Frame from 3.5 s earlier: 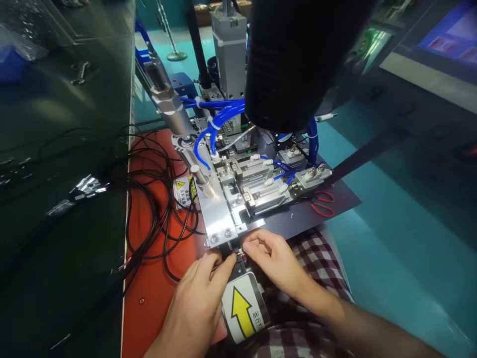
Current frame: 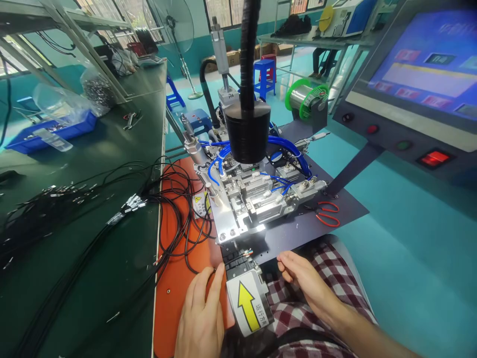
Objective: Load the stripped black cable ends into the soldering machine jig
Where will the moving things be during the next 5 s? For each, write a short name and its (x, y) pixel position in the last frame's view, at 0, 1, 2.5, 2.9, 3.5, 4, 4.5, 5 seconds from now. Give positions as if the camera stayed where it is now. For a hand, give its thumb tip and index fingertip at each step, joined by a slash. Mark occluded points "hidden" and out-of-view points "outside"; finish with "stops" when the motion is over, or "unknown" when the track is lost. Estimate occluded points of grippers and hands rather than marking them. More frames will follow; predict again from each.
black cable with stripped end: hidden (163, 256) (258, 328) (237, 301) (240, 275) (241, 279) (242, 282) (242, 284)
left hand: (209, 304)/(222, 266) (171, 267)/(174, 265) (244, 332)/(241, 346) unknown
right hand: (279, 254)/(282, 268) (295, 259)/(298, 274) unknown

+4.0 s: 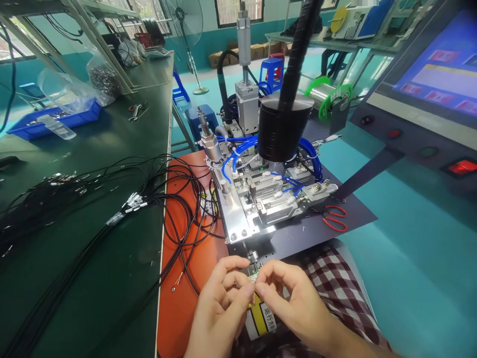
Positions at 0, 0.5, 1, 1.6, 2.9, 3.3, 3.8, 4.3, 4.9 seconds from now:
black cable with stripped end: (252, 280) (254, 284) (255, 287) (253, 286) (253, 280) (252, 279) (254, 274) (253, 258) (255, 253)
left hand: (252, 282)/(249, 274) (259, 282)/(254, 288) (259, 281)/(254, 292) (257, 281)/(253, 294) (258, 279)/(251, 290) (258, 283)/(255, 293) (257, 273)/(253, 279) (245, 266)/(254, 263) (238, 269)/(253, 256)
right hand: (256, 283)/(258, 294) (256, 275)/(263, 286) (258, 285)/(263, 291) (257, 277)/(258, 281) (255, 274)/(258, 284) (258, 277)/(259, 288) (255, 268)/(262, 280) (260, 249)/(267, 258) (258, 248)/(263, 256)

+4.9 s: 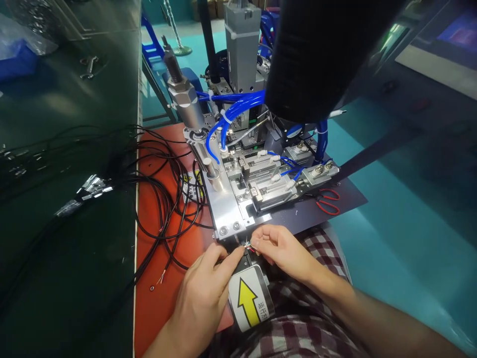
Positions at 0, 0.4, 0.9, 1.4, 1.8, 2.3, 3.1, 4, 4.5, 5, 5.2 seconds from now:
right hand: (250, 241)/(256, 249) (251, 242)/(256, 250) (251, 242)/(255, 250) (252, 241)/(254, 250) (250, 240)/(255, 249) (247, 239)/(250, 247) (252, 250)/(255, 258) (251, 234)/(255, 245) (246, 236)/(254, 249) stops

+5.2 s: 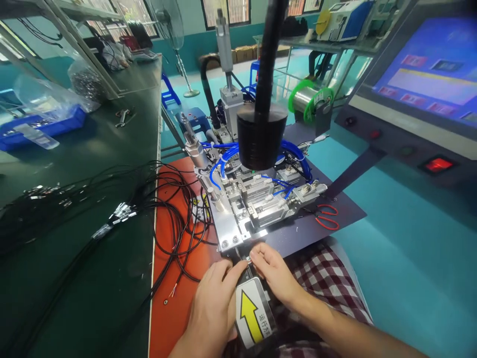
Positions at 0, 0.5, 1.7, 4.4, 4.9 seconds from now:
black cable with stripped end: (247, 262) (234, 266) hidden hidden hidden
left hand: (227, 282)/(244, 264) (206, 306)/(222, 275) (174, 242)/(177, 236) unknown
right hand: (249, 250)/(256, 263) (256, 248)/(256, 262) (286, 255)/(290, 277) unknown

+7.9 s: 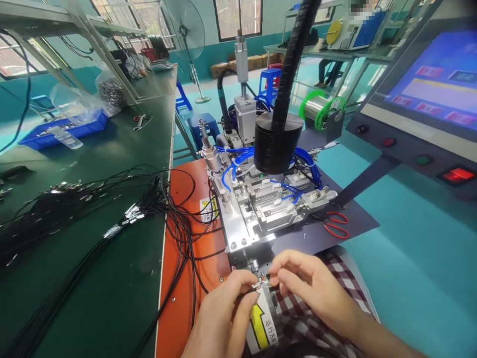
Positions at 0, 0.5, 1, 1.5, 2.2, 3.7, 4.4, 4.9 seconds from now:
left hand: (256, 293)/(261, 292) (252, 283)/(259, 298) (248, 287)/(254, 268) (246, 280)/(247, 269) (249, 272)/(248, 287) (252, 276)/(249, 286) (249, 272)/(248, 283) (248, 273)/(249, 282)
right hand: (273, 274)/(271, 282) (261, 274)/(261, 280) (255, 276)/(258, 281) (256, 277)/(259, 285) (257, 283)/(257, 284) (258, 275)/(259, 280) (260, 283)/(261, 291) (257, 275)/(259, 283)

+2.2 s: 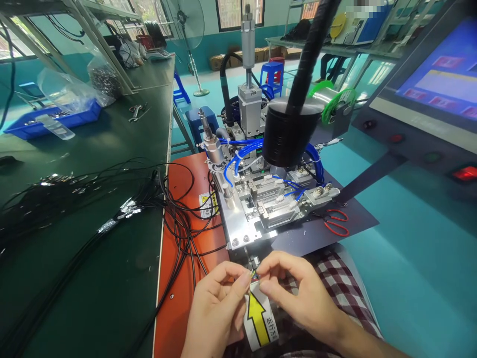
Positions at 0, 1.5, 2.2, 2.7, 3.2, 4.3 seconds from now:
right hand: (259, 281)/(260, 282) (261, 273)/(262, 278) (262, 280)/(264, 289) (259, 272)/(261, 280) (254, 272)/(258, 279) (255, 275)/(256, 277)

